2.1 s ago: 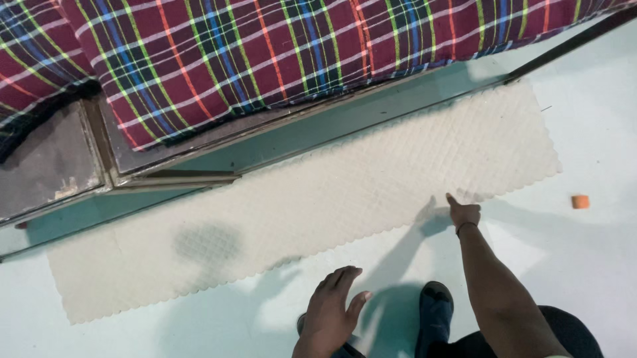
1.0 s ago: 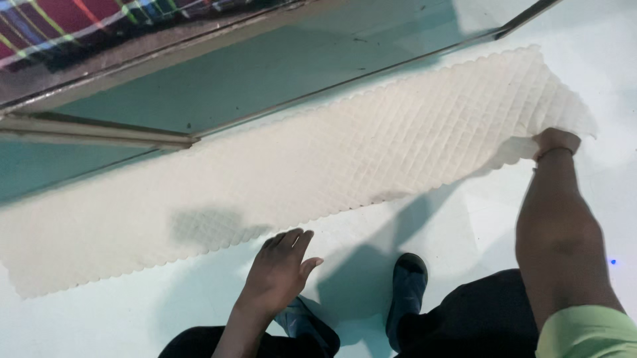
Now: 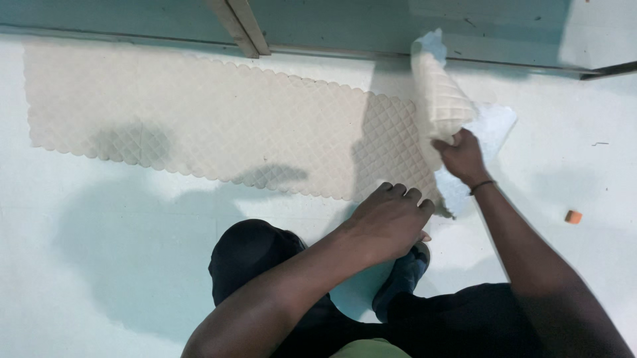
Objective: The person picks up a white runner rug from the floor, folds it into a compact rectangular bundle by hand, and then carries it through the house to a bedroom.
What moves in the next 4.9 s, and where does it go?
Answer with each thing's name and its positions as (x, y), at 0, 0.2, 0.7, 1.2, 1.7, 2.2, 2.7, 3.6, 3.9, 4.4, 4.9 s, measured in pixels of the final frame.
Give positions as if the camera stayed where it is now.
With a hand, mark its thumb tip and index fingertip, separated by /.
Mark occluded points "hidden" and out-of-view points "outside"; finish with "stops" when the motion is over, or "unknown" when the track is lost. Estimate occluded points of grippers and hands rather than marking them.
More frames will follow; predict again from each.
cream and white quilted runner rug: (323, 139) (305, 135) (285, 132) (277, 133) (274, 131) (270, 132) (304, 149) (275, 143) (273, 143) (359, 143) (445, 156)
left hand: (425, 240)/(419, 213) (429, 233)/(419, 210) (435, 231)/(424, 210) (447, 231)/(435, 206) (424, 186)/(416, 157) (230, 170)/(226, 172) (215, 196)/(205, 199) (159, 158)/(147, 152) (193, 146)/(179, 139) (343, 179)/(345, 161) (431, 192)/(423, 181)
right hand: (435, 143)/(439, 141) (356, 156)/(358, 148) (323, 184)/(324, 170) (331, 176)/(334, 163) (321, 196)/(322, 180) (440, 180)/(463, 181) (540, 202)/(538, 197) (506, 186)/(522, 197) (456, 162)/(472, 171) (451, 157)/(468, 168) (466, 178)/(486, 184)

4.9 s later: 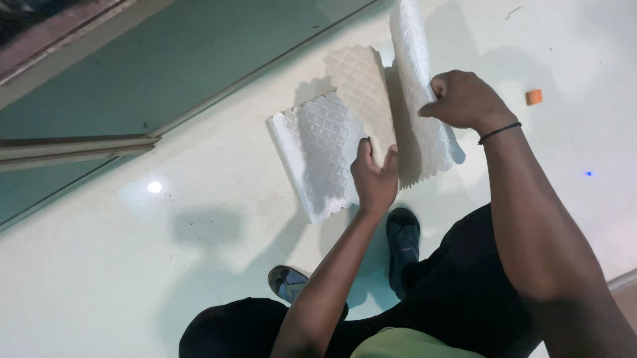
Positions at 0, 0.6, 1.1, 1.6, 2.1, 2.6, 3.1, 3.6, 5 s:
cream and white quilted runner rug: (368, 124) (341, 136) (341, 137) (340, 151) (326, 161) (321, 143) (326, 138) (327, 151) hidden
left hand: (395, 146)/(383, 140) (348, 157)/(315, 123) (352, 177)/(320, 134) (337, 201)/(341, 166) (331, 221)/(329, 177) (325, 201)/(321, 187) (311, 201)/(308, 181) (370, 232)/(365, 229) unknown
right hand: (420, 113)/(440, 107) (356, 147)/(353, 116) (340, 156)/(338, 123) (313, 159)/(338, 154) (311, 136)/(328, 138) (319, 109)/(331, 90) (320, 108)/(339, 61) (339, 104)/(338, 94) unknown

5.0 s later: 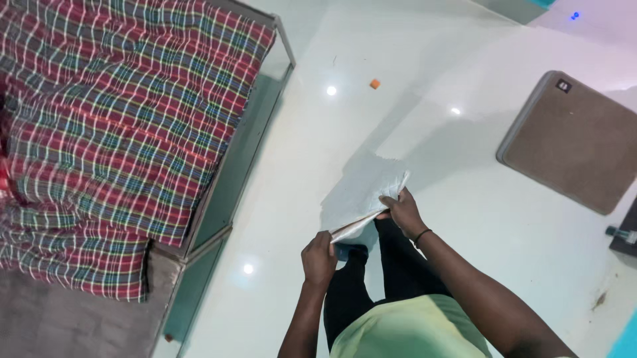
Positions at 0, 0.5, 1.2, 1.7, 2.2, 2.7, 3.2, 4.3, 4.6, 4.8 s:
cream and white quilted runner rug: (368, 199) (506, 160) outside outside outside outside outside outside outside outside
left hand: (332, 246)/(330, 240) (447, 176)/(451, 165) outside outside outside outside outside outside outside outside
right hand: (381, 198)/(383, 190) (520, 159)/(518, 151) outside outside outside outside outside outside outside outside

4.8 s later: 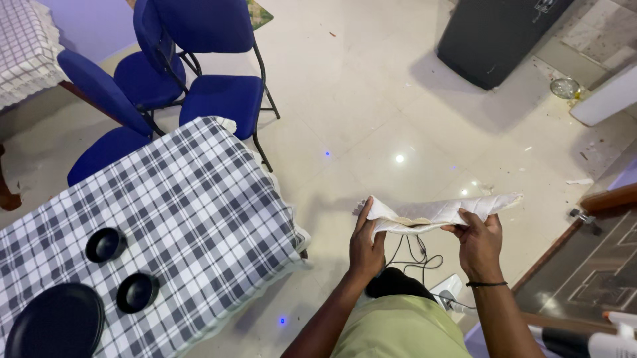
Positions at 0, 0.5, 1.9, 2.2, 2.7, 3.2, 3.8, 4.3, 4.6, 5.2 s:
cream and white quilted runner rug: (430, 214) (421, 118) outside outside outside outside outside outside outside outside
left hand: (382, 229)/(383, 214) (380, 127)/(382, 122) outside outside outside outside outside outside outside outside
right hand: (465, 211)/(470, 206) (441, 111)/(445, 109) outside outside outside outside outside outside outside outside

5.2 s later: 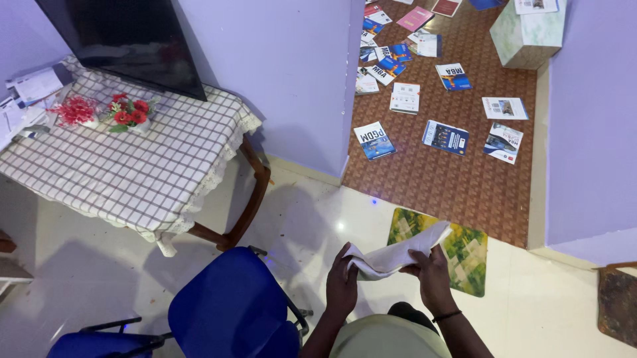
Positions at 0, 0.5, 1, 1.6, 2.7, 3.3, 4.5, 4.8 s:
cream and white quilted runner rug: (396, 256) (374, 208) (376, 169) (341, 156) (293, 161) (312, 158) (428, 130) (465, 118)
left hand: (355, 266)/(356, 256) (340, 224)/(341, 216) (344, 184)/(341, 174) (304, 173)/(304, 169) (263, 196)/(261, 191) (276, 182)/(278, 178) (388, 136)/(391, 133) (422, 116)/(425, 118)
right hand: (414, 250)/(416, 244) (387, 201)/(387, 194) (391, 162)/(392, 154) (355, 147)/(355, 141) (311, 158)/(310, 148) (326, 157)/(327, 150) (438, 130)/(443, 126) (478, 117)/(484, 114)

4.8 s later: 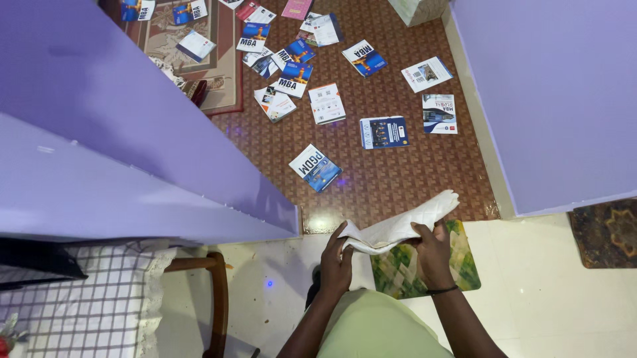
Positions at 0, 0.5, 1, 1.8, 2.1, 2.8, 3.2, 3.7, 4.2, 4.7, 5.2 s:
cream and white quilted runner rug: (400, 228) (399, 151) (414, 65) outside outside outside outside outside outside outside outside
left hand: (350, 245)/(354, 239) (355, 157)/(360, 152) (372, 75)/(375, 72) outside outside outside outside outside outside outside outside
right hand: (414, 224)/(419, 210) (417, 145)/(426, 135) (430, 63)/(440, 56) outside outside outside outside outside outside outside outside

